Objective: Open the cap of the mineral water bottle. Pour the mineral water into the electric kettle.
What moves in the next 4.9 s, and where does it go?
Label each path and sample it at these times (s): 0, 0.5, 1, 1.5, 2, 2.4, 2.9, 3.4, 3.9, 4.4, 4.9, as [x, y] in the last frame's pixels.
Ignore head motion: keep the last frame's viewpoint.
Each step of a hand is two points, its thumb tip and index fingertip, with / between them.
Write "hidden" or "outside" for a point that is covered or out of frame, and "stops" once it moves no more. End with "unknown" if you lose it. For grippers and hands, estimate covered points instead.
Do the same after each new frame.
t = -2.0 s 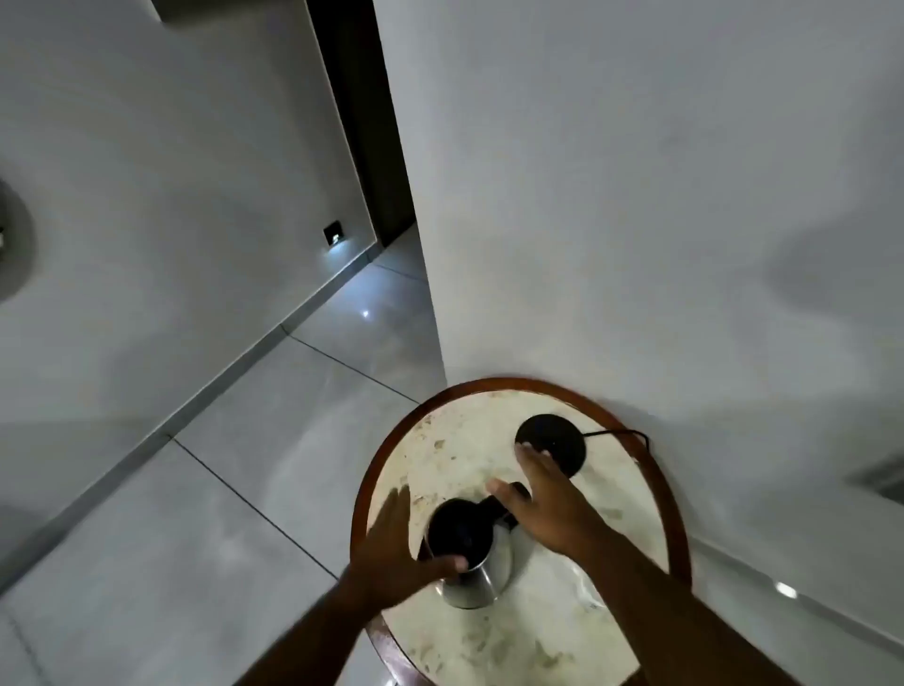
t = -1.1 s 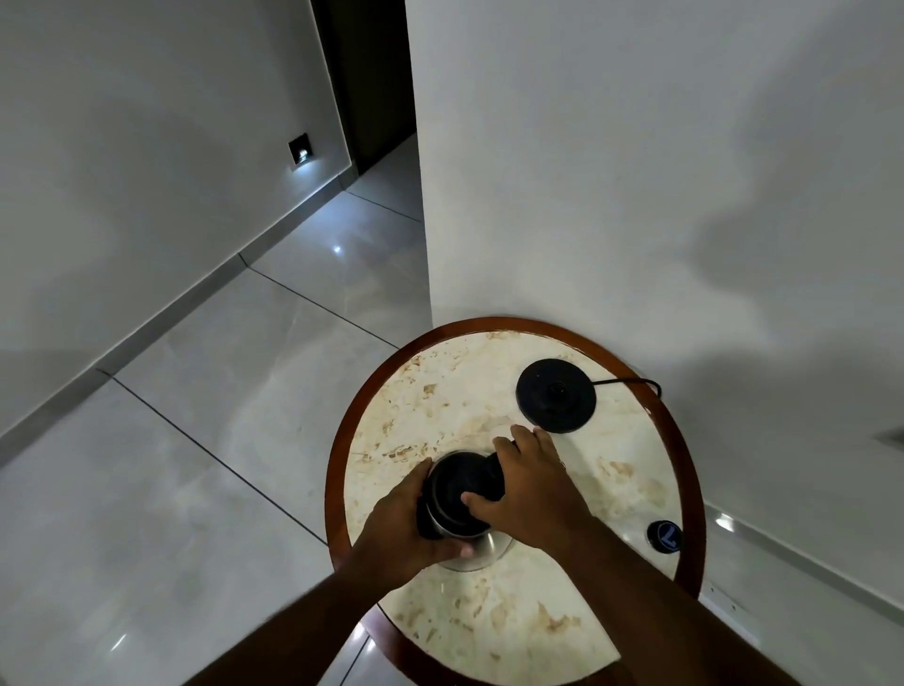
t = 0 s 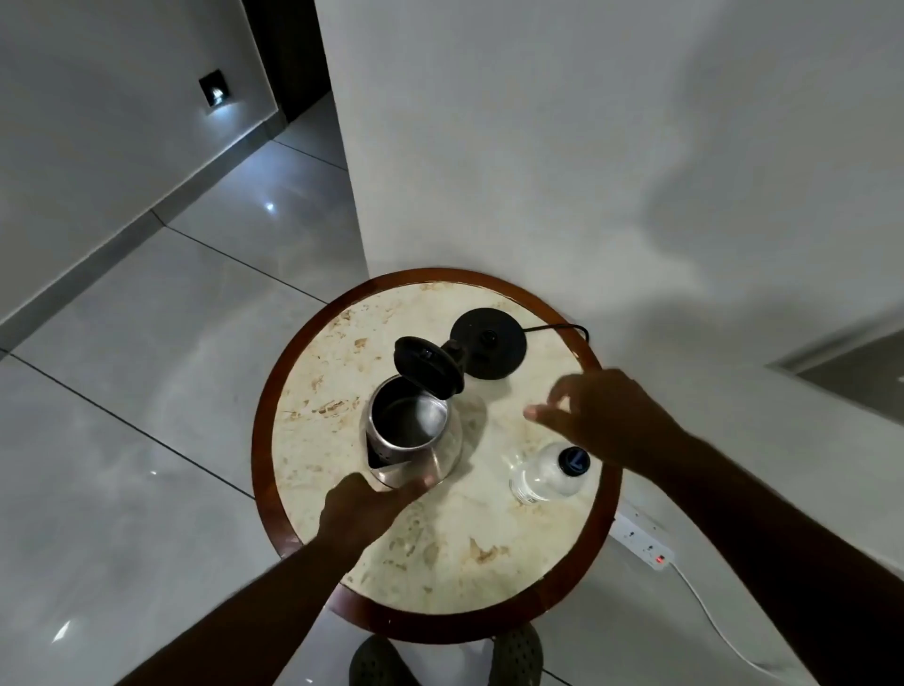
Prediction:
clear plastic water bottle: [547, 472] [538, 469] [502, 464] [498, 464] [508, 467] [513, 467] [505, 473] [474, 482] [503, 505] stops
dark blue bottle cap: [573, 461] [555, 461] [513, 460] [510, 454] [549, 429] [547, 489] hidden hidden hidden hidden hidden
left hand: [433, 474]/[376, 492] [553, 509]/[550, 440] [516, 494]/[520, 450] [513, 494]/[528, 446] [513, 502]/[515, 448] [517, 504]/[519, 449] [499, 522]/[470, 511] [401, 460]/[366, 375] [395, 455]/[385, 374] stops
right hand: [522, 405]/[547, 403] [533, 461]/[534, 428] [536, 456]/[546, 465] [539, 505]/[495, 468] [559, 448]/[535, 415] [543, 497]/[543, 476] [474, 509]/[498, 446] [461, 521]/[471, 476] [479, 521]/[497, 504] [477, 510]/[500, 497] [477, 510]/[511, 500]

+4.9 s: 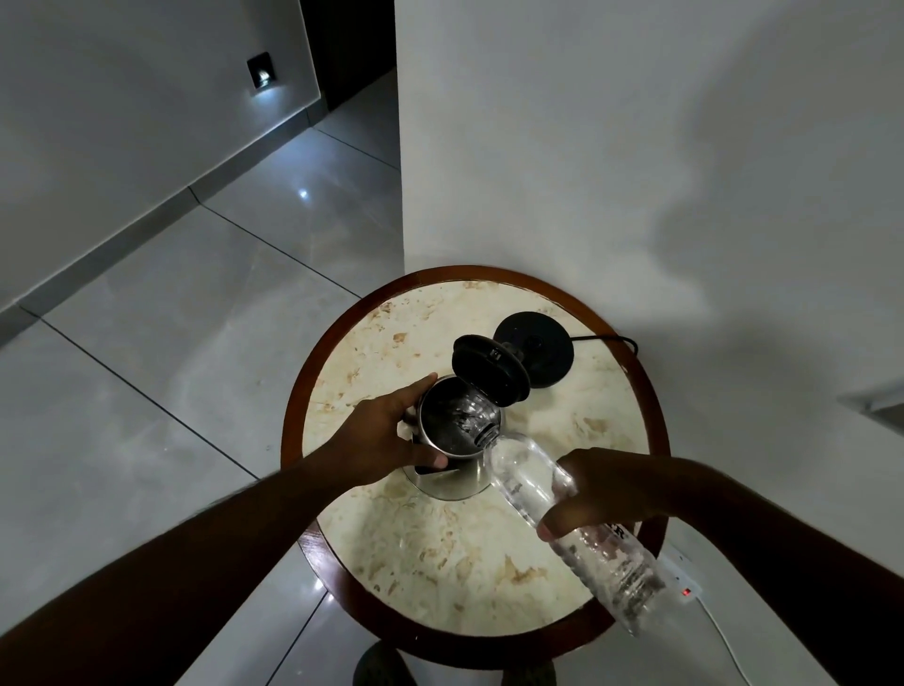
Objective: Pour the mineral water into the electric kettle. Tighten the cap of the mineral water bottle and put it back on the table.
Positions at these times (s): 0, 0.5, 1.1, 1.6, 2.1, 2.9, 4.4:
clear plastic water bottle: [572, 526] [535, 512] [521, 508] [532, 505] [527, 513] [536, 510] [569, 509]
dark blue bottle cap: hidden hidden hidden hidden [571, 516] [571, 514] [611, 502]
left hand: [442, 458]/[434, 372] [441, 458]/[431, 372] [558, 556]/[549, 471] [572, 550]/[578, 480] [580, 548]/[585, 483] [584, 541]/[593, 494] [615, 544]/[625, 482]
right hand: [535, 532]/[571, 524] [526, 546]/[530, 503] [527, 552]/[524, 485] [591, 518]/[581, 504] [578, 517]/[554, 481] [589, 556]/[587, 511] [621, 541]/[627, 513]

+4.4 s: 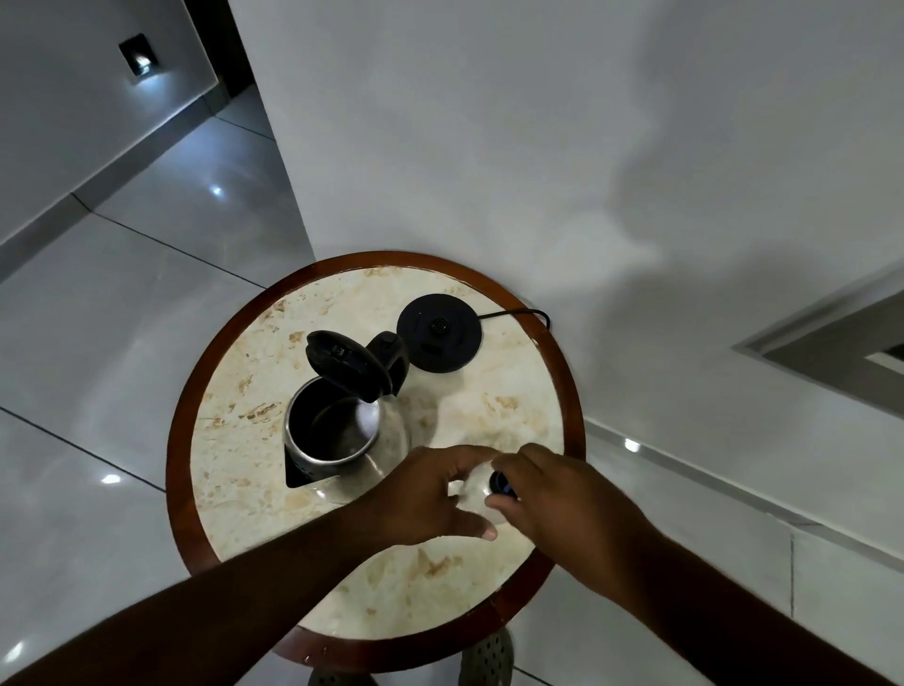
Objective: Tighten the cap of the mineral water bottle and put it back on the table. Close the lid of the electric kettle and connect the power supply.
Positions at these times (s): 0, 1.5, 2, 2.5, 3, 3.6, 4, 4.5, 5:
steel electric kettle with black hinged lid: [345, 433] [342, 437] [347, 433] [394, 367] [458, 294] [447, 299] [448, 300] stops
clear plastic water bottle: [480, 492] [526, 466] stops
dark blue bottle cap: [501, 484] hidden hidden [553, 454] stops
left hand: [498, 528]/[510, 462] [343, 488]/[300, 400] [364, 483]/[304, 373] [401, 400]/[378, 298] [463, 299]/[458, 219] [445, 298]/[446, 223] [447, 295]/[442, 222] [443, 300]/[420, 233] [443, 286]/[426, 237]
right hand: [502, 525]/[509, 494] [322, 428]/[345, 360] [385, 438]/[351, 345] [447, 329]/[433, 303] [521, 267]/[518, 254] [502, 283]/[518, 269] [504, 301]/[527, 244] [497, 291]/[514, 248] [486, 296]/[515, 250]

